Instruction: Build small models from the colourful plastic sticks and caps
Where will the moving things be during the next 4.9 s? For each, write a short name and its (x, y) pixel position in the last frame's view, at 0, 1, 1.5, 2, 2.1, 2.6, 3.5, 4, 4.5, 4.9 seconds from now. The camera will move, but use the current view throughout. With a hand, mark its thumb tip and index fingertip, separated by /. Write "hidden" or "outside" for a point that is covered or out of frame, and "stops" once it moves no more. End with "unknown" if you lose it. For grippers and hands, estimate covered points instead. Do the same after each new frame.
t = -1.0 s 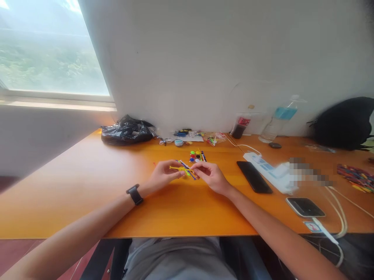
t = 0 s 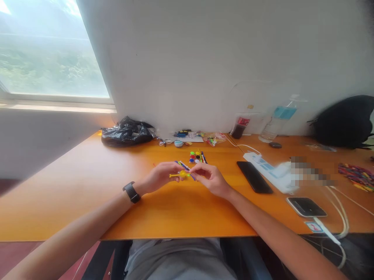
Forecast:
yellow plastic cap: (182, 174) (181, 170) (180, 165) (172, 155) (168, 154) (161, 154) (160, 160) hidden hidden hidden
yellow plastic stick: (179, 175) (182, 169) (181, 163) (173, 153) (169, 153) (162, 152) (161, 158) hidden hidden hidden
left hand: (180, 168)/(184, 172) (178, 170)/(180, 166) (178, 165)/(179, 163) (170, 155)/(170, 154) (167, 153)/(166, 152) (158, 153)/(158, 156) (163, 158)/(158, 161) (168, 164)/(168, 163) (171, 174)/(173, 165) (171, 174)/(172, 167)
right hand: (192, 174)/(190, 175) (205, 163)/(199, 175) (207, 170)/(207, 191) (211, 170)/(206, 192) (210, 170)/(205, 191) (209, 171)/(204, 191) (204, 174)/(199, 192) (192, 175)/(192, 180) (190, 180)/(191, 183) (190, 181)/(192, 183)

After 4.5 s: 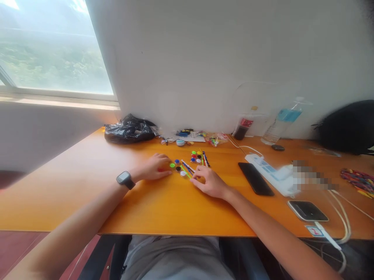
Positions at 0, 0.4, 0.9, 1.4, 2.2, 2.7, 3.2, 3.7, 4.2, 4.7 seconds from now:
lime green plastic cap: (172, 165) (172, 165) (172, 165) (172, 165) (174, 163) (178, 168) (180, 168) (181, 171) (183, 175) (183, 176)
lime green plastic stick: (186, 171) (186, 173) (186, 172) (187, 173) (186, 172) (189, 170) (195, 163) (187, 173) stops
left hand: (172, 172)/(174, 164) (172, 172)/(173, 165) (165, 162)/(170, 162) (174, 169)/(178, 166) (175, 165)/(178, 162) (178, 167)/(183, 162) (180, 170)/(185, 166) (185, 177)/(188, 168) (186, 178)/(190, 174) (186, 179)/(190, 176)
right hand: (191, 180)/(192, 182) (192, 180)/(193, 182) (192, 182)/(184, 174) (191, 183)/(184, 171) (191, 181)/(183, 176) (195, 172)/(189, 172) (200, 163)/(199, 163) (194, 171)/(193, 169) (189, 177)/(188, 176) (190, 178)/(189, 180)

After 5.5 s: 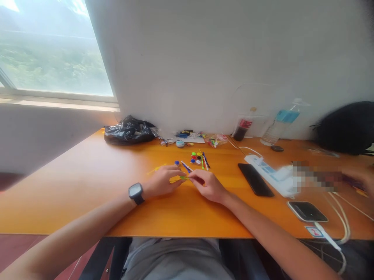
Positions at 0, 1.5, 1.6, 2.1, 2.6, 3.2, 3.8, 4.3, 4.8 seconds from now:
lime green plastic cap: (183, 178) (186, 173) (186, 172) stops
lime green plastic stick: (185, 178) (189, 171) (188, 173) (187, 169) (187, 170) (187, 168) (187, 168) (187, 171) (186, 168)
left hand: (185, 179)/(188, 177) (184, 172)/(183, 173) stops
right hand: (192, 179)/(189, 181) (199, 169)/(196, 193) (198, 169)/(191, 183) (197, 171)/(188, 161) (199, 169)/(189, 161) (199, 169)/(188, 165) (197, 171)/(192, 191) (201, 167)/(188, 179) (201, 168)/(186, 173)

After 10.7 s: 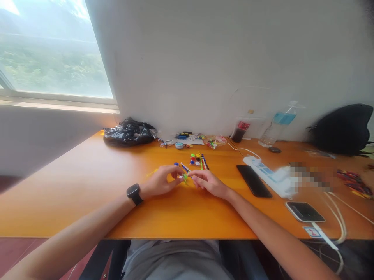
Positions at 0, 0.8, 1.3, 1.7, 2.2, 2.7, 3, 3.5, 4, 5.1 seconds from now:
lime green plastic cap: (185, 177) (184, 174) (184, 173) (184, 173) (183, 169) (161, 147) (158, 147) (162, 158) (160, 164) (160, 164)
lime green plastic stick: (186, 178) (186, 174) (185, 174) (186, 174) (185, 167) (161, 147) (159, 146) (163, 158) (161, 164) (161, 164)
blue plastic stick: (186, 169) (186, 169) (186, 169) (186, 169) (186, 169) (186, 169) (186, 169) (186, 169) (186, 169) (189, 177)
left hand: (183, 178)/(185, 177) (182, 175)/(182, 174) (182, 175)/(182, 174) (182, 175)/(182, 174) (180, 172)/(181, 169) (161, 148)/(160, 148) (161, 150)/(155, 150) (165, 160)/(161, 158) (172, 166)/(169, 161) (178, 176)/(179, 175)
right hand: (192, 177)/(186, 178) (193, 177)/(186, 181) (194, 176)/(189, 182) (192, 177)/(189, 185) (194, 176)/(189, 188) (194, 174)/(190, 186) (194, 174)/(190, 186) (192, 176)/(190, 187) (190, 180)/(189, 176) (193, 178)/(194, 181)

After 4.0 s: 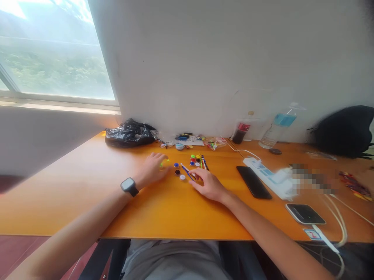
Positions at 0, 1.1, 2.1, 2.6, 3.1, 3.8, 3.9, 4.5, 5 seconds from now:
black plastic cap: (178, 172) (177, 175) (181, 179) (181, 177) (180, 179) (180, 179) (180, 179) (178, 176) (178, 176)
blue plastic stick: (188, 173) (189, 177) (193, 172) (188, 175) (185, 180) (185, 179) (184, 178) stops
left hand: (172, 167)/(169, 162) (178, 177)/(179, 176) (184, 182)/(184, 180) (186, 180)/(186, 179) (183, 182)/(186, 181) (186, 181)/(186, 183) (186, 180)/(185, 183) (184, 178)/(184, 180) (182, 177)/(184, 179)
right hand: (190, 181)/(189, 177) (192, 179)/(194, 182) (197, 170)/(192, 170) (191, 178)/(188, 173) (189, 181)/(190, 182) (189, 180)/(187, 179) (189, 179)/(189, 178) (190, 176)/(192, 180) (189, 177)/(191, 180)

